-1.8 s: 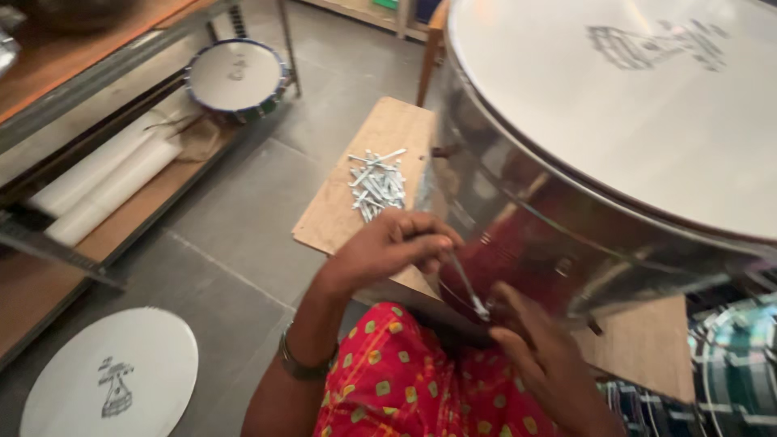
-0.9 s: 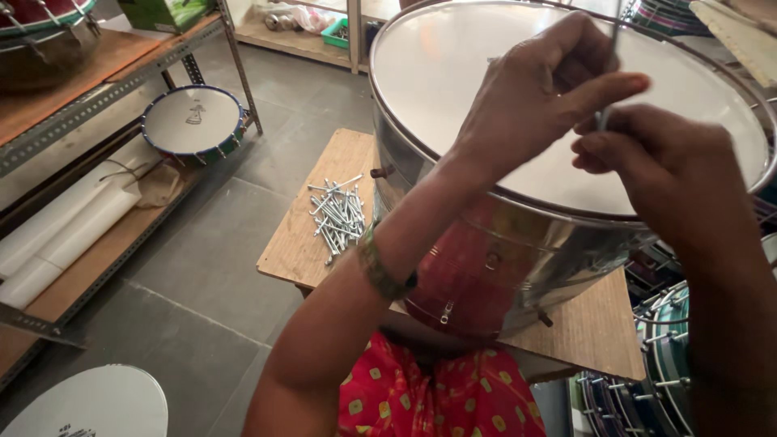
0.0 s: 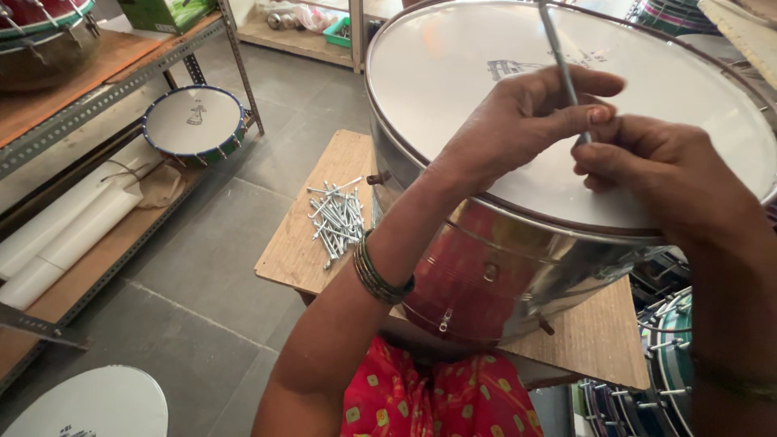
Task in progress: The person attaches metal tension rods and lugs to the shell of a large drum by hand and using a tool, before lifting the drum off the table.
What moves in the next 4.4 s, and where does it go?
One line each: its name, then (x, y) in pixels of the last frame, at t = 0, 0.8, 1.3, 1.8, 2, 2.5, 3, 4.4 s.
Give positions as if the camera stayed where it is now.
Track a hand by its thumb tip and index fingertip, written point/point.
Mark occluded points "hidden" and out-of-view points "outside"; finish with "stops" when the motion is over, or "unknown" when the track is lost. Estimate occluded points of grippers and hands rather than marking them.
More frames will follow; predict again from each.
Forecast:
hooked metal tension rod: (563, 70) (555, 67) (563, 68) (568, 70) (564, 68) (564, 69) (575, 71) (595, 77)
left hand: (607, 109)/(617, 82) (619, 99)/(615, 73) (597, 98)/(582, 101) (592, 94)/(574, 94) (592, 81)/(593, 73) (589, 85)/(572, 90) (603, 89)/(602, 72) (601, 82)/(614, 41)
right hand: (587, 151)/(579, 151) (598, 140)/(581, 145) (596, 151)/(581, 152) (590, 154)/(578, 160) (594, 147)/(578, 155) (588, 154)/(577, 162) (596, 146)/(584, 151) (643, 114)/(615, 115)

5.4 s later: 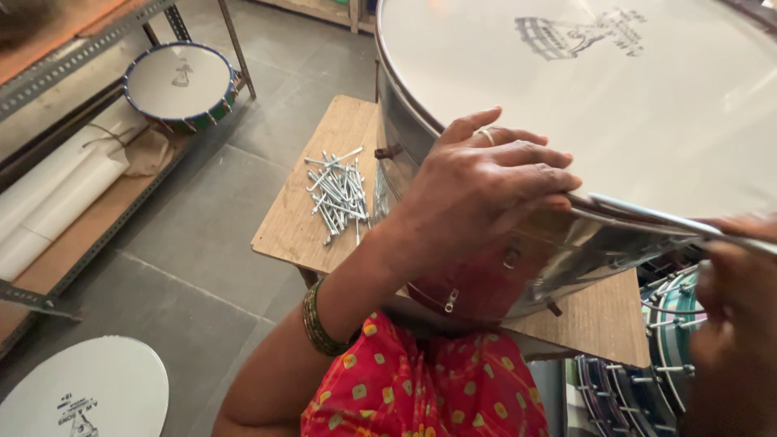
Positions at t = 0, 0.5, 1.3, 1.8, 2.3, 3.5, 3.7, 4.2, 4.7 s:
hooked metal tension rod: (686, 225) (590, 269) hidden hidden hidden hidden hidden hidden hidden
left hand: (558, 203)/(567, 185) (559, 206)/(561, 188) (589, 223)/(613, 182) (585, 225)/(583, 200) (596, 220)/(579, 197) (596, 218)/(581, 194) (595, 221)/(578, 197) (595, 223)/(579, 196) (602, 219)/(586, 195)
right hand: (682, 262)/(684, 256) (590, 269)/(597, 257) (558, 238)/(567, 228) (485, 321)/(494, 333) (500, 301)/(485, 301) (502, 280)/(490, 285) (508, 282)/(493, 286) (511, 277)/(497, 290) (510, 281)/(499, 291)

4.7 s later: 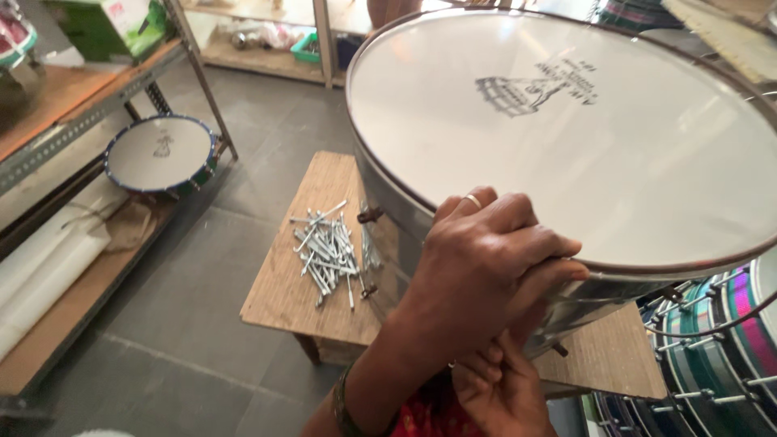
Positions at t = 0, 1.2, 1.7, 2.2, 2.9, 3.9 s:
left hand: (585, 277)/(566, 253) (606, 274)/(583, 251) (590, 273)/(570, 251) (586, 275)/(574, 253) (578, 264)/(570, 241) (571, 288)/(558, 259)
right hand: (507, 325)/(497, 337) (467, 304)/(461, 293) (469, 319)/(469, 304) (541, 341)/(546, 318) (495, 321)/(514, 332) (503, 327)/(496, 338)

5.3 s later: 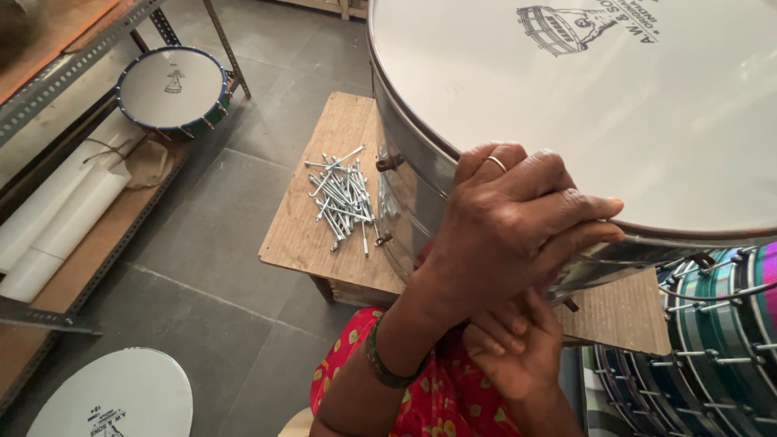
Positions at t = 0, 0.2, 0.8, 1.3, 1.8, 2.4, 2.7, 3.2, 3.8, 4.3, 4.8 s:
left hand: (619, 239)/(608, 207) (620, 239)/(609, 207) (616, 241)/(608, 204) (619, 238)/(608, 209) (626, 240)/(610, 211) (626, 235)/(621, 207) (615, 230)/(609, 202) (629, 229)/(620, 201) (335, 151)/(347, 142) (355, 233)/(358, 211) (357, 219)/(358, 218)
right hand: (529, 286)/(525, 310) (528, 281)/(522, 304) (525, 284)/(522, 301) (527, 288)/(513, 305) (541, 289)/(537, 344) (531, 316)/(514, 341) (524, 320)/(510, 341) (523, 318)/(508, 339) (539, 329)/(523, 350) (529, 313)/(513, 331) (508, 315)/(493, 332)

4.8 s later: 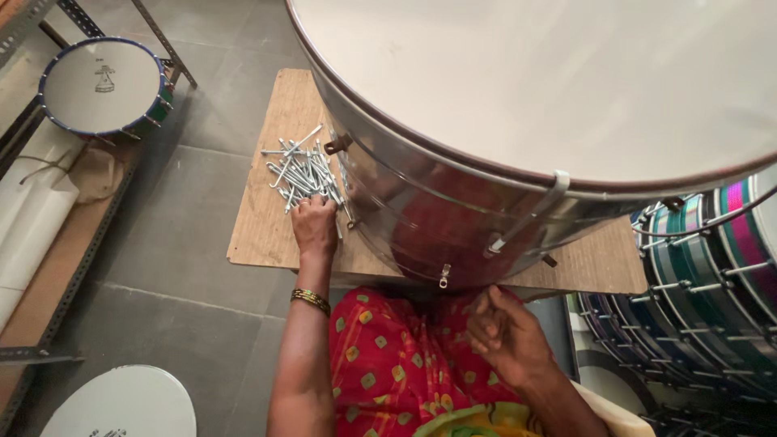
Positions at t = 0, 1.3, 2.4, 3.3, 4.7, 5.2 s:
hooked metal tension rod: hidden (449, 328) (458, 293) (473, 292) (437, 293) (425, 309)
left hand: (329, 207)/(330, 206) (469, 338)/(444, 320) (522, 324)/(501, 289) (522, 333)/(516, 291) (458, 311)/(452, 273) (455, 334)/(448, 317)
right hand: (498, 289)/(485, 309) (491, 349)/(470, 339) (534, 352)/(509, 340) (528, 333)/(505, 338) (484, 335)/(472, 331) (462, 353)/(453, 364)

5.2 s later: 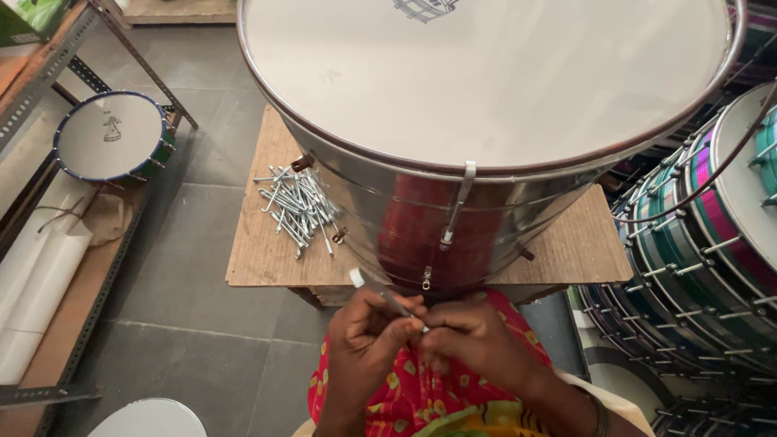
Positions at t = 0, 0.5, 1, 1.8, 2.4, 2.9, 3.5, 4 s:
large steel drum with white head: (480, 119) (480, 119) (480, 119) (480, 119) (489, 95) (487, 94) (488, 105) (473, 102)
hooked metal tension rod: (388, 299) (338, 303) (472, 299) hidden hidden hidden hidden (478, 230)
left hand: (414, 318)/(408, 304) (359, 305)/(342, 303) (467, 339)/(453, 324) (438, 282)/(377, 234) (469, 280)/(396, 232) (415, 251)/(340, 203) (316, 154)/(336, 161) (324, 210)/(322, 196)
right hand: (425, 336)/(419, 348) (425, 308)/(417, 312) (455, 329)/(451, 311) (665, 60)/(651, 70) (632, 52)/(627, 48) (645, 116)/(638, 117) (564, 202)/(571, 214) (456, 245)/(473, 232)

